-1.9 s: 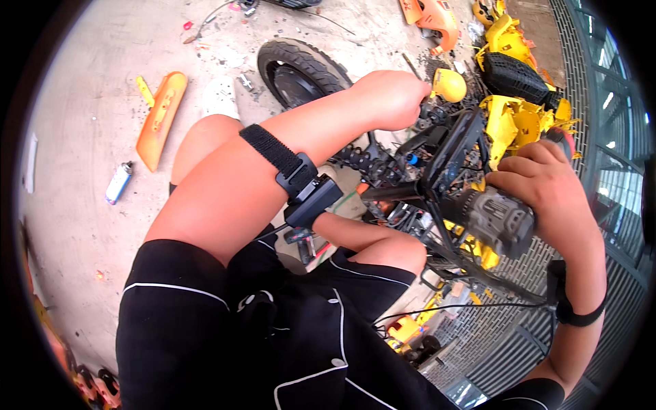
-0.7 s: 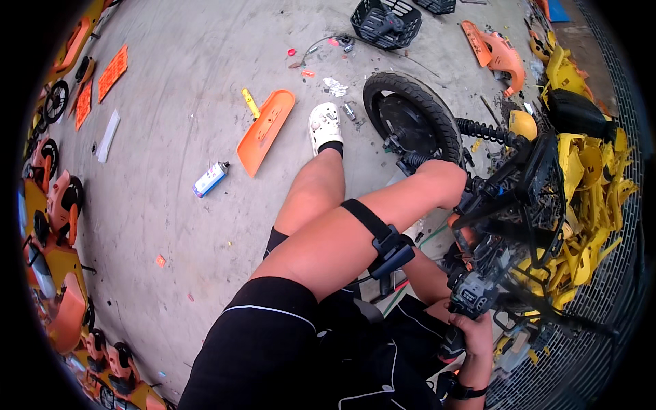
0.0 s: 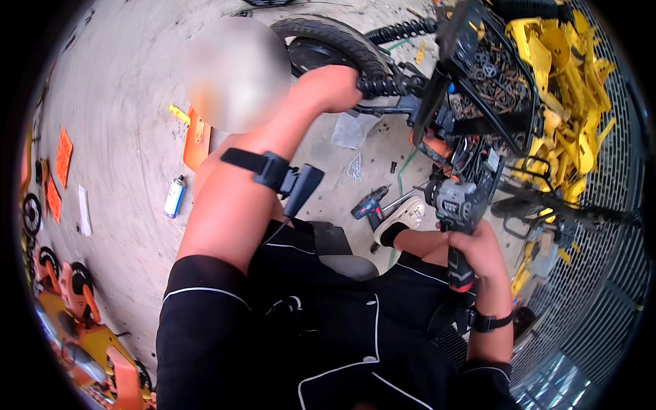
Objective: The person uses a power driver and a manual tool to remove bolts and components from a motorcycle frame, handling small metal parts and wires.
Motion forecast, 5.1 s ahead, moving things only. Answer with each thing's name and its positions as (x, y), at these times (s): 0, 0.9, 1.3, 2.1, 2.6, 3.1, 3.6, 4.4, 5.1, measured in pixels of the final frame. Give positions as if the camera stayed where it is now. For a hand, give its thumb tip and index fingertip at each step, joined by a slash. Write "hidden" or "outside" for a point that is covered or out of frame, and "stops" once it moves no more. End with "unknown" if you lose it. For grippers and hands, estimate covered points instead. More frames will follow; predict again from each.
grey and black cordless impact driver: (459, 215) (430, 259) (428, 267) (430, 254) (448, 239) (435, 254) (432, 250) (430, 214) (568, 240)
small metal socket bit: hidden hidden hidden hidden (362, 158) (363, 151) (459, 195) (517, 211) (608, 314)
left hand: (351, 94)/(346, 90) (364, 181)/(361, 175) (364, 151)/(372, 138) (368, 111)/(368, 103) (365, 161)/(364, 155) (368, 158)/(364, 152) (462, 188)/(459, 193) (520, 207)/(519, 201) (615, 320)/(617, 302)
right hand: (448, 236)/(445, 220) (442, 269)/(439, 257) (442, 286)/(437, 271) (443, 270)/(438, 258) (457, 254)/(462, 248) (447, 273)/(439, 260) (438, 269)/(436, 249) (442, 233)/(436, 229) (556, 266)/(558, 225)

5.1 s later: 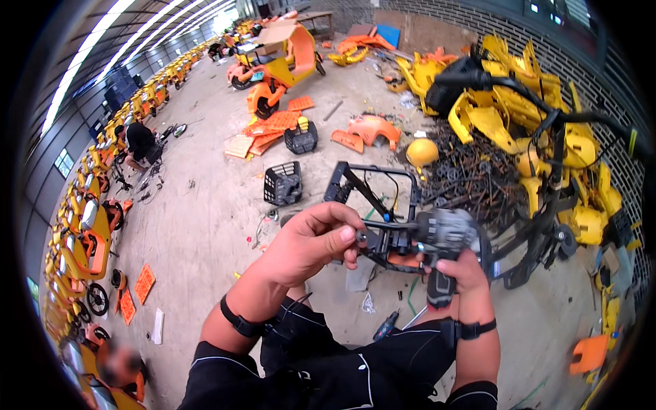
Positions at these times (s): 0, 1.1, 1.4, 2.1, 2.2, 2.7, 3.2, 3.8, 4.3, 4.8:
grey and black cordless impact driver: (445, 244) (363, 297) (342, 306) (381, 283) (381, 279) (384, 259) (380, 255) (367, 246) (374, 239) (362, 157)
small metal socket bit: (363, 238) (261, 250) (261, 253) (318, 243) (322, 240) (336, 225) (338, 223) (332, 225) (342, 224) (341, 163)
left hand: (348, 231)/(355, 225) (245, 249)/(254, 239) (249, 249)/(260, 243) (306, 236)/(320, 239) (311, 233)/(323, 236) (325, 217)/(337, 223) (330, 214)/(341, 221) (320, 218)/(332, 220) (335, 223)/(342, 225) (336, 164)/(340, 165)
right hand: (439, 268)/(426, 243) (331, 319)/(350, 270) (316, 324)/(331, 286) (357, 302)/(367, 271) (358, 299)/(368, 268) (363, 276)/(373, 248) (368, 273)/(373, 246) (349, 262)/(353, 240) (362, 251)/(362, 241) (354, 172)/(354, 168)

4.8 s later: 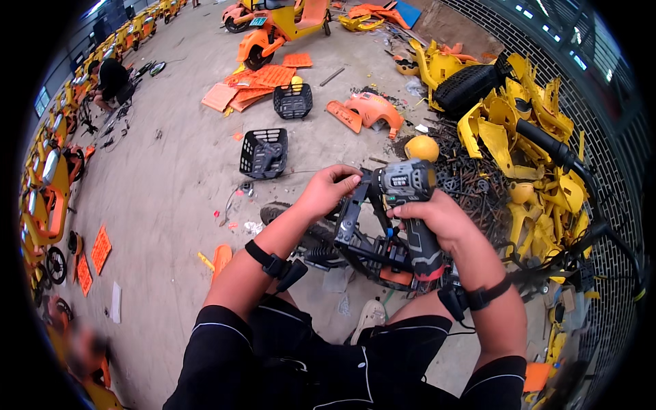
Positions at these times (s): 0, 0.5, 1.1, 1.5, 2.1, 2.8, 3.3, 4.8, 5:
grey and black cordless impact driver: (409, 195) (396, 156) (390, 156) (394, 154) (395, 153) (388, 153) stops
left hand: (357, 179)/(360, 178) (364, 169)/(364, 166) (365, 172)/(364, 168) (366, 172)/(364, 167) (320, 158)/(324, 159) (319, 192)/(317, 192) (327, 189)/(324, 190) (331, 194)/(329, 195) (334, 194)/(332, 194)
right hand: (397, 214)/(393, 204) (393, 176)/(394, 173) (393, 172)/(396, 170) (393, 171)/(397, 171) (395, 175)/(397, 173) (391, 173)/(387, 165) (397, 172)/(393, 166) (398, 171)/(391, 162) (400, 171)/(391, 160)

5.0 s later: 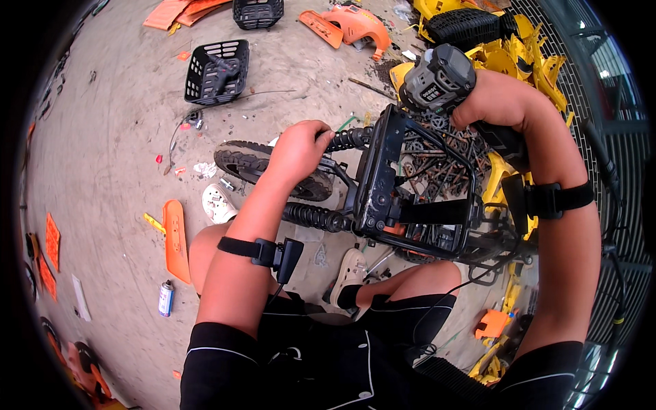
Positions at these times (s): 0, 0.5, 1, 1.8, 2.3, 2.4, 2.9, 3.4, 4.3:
grey and black cordless impact driver: (445, 90) (448, 91) (464, 108) (479, 331) (436, 369) (435, 371) (439, 359) (451, 352) (509, 388)
small metal socket bit: hidden hidden hidden hidden (398, 383) (398, 382) (402, 356) (404, 359) outside
left hand: (330, 134)/(324, 133) (340, 137)/(332, 135) (333, 129)/(325, 128) (334, 191)/(335, 178) (397, 395)/(403, 384) (393, 393)/(399, 382) (393, 364)/(396, 349) (395, 366)/(405, 354) outside
right hand: (459, 127)/(440, 104) (456, 128)/(446, 115) (485, 143)/(466, 114) (458, 350)/(471, 307) (415, 386)/(418, 367) (414, 388)/(417, 370) (419, 375)/(424, 353) (431, 374)/(427, 352) outside/(488, 388)

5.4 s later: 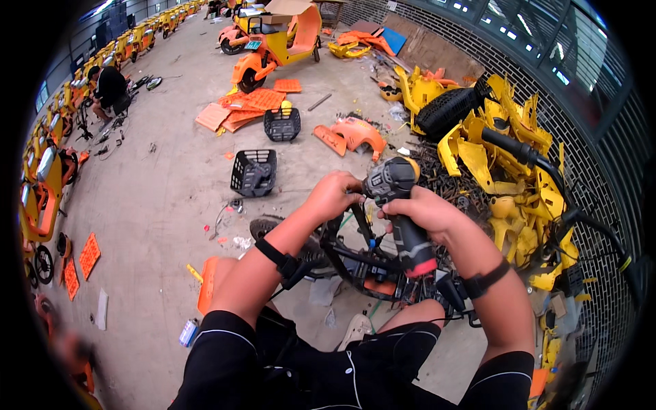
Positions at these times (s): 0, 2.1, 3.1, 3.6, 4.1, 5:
grey and black cordless impact driver: (398, 195) (368, 173) (378, 163) stops
left hand: (359, 207)/(356, 197) (349, 190)/(347, 178) (370, 143)/(371, 145) (368, 142)/(369, 144) stops
right hand: (384, 213)/(379, 211) (366, 183)/(370, 189) (381, 166)/(383, 165) (378, 165)/(378, 162) stops

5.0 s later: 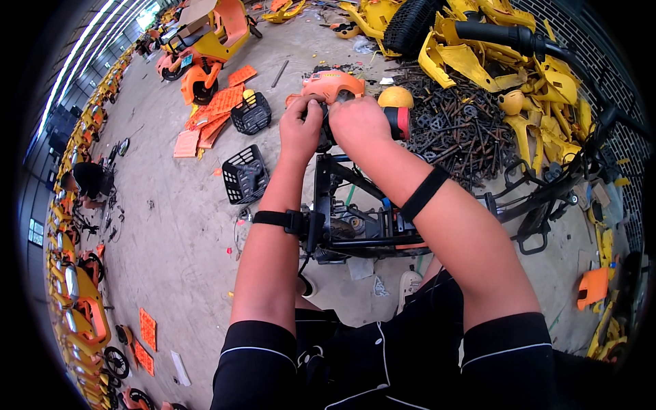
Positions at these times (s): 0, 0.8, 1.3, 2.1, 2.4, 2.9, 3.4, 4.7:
grey and black cordless impact driver: (343, 123) (318, 117) (318, 113) (323, 115) (310, 104) (252, 167) (249, 209) (272, 220)
left hand: (314, 102)/(320, 99) (270, 153)/(250, 142) (297, 203)/(295, 198) (305, 208)/(304, 206) (305, 207)/(305, 204) (248, 206)/(273, 181) (254, 205)/(265, 207) (276, 211)/(283, 215)
right hand: (346, 124)/(346, 120) (310, 113)/(304, 112) (312, 106)/(302, 108) (319, 102)/(301, 108) (302, 78)/(285, 88) (259, 179)/(269, 168) (332, 154)/(330, 147) (384, 169)/(385, 158)

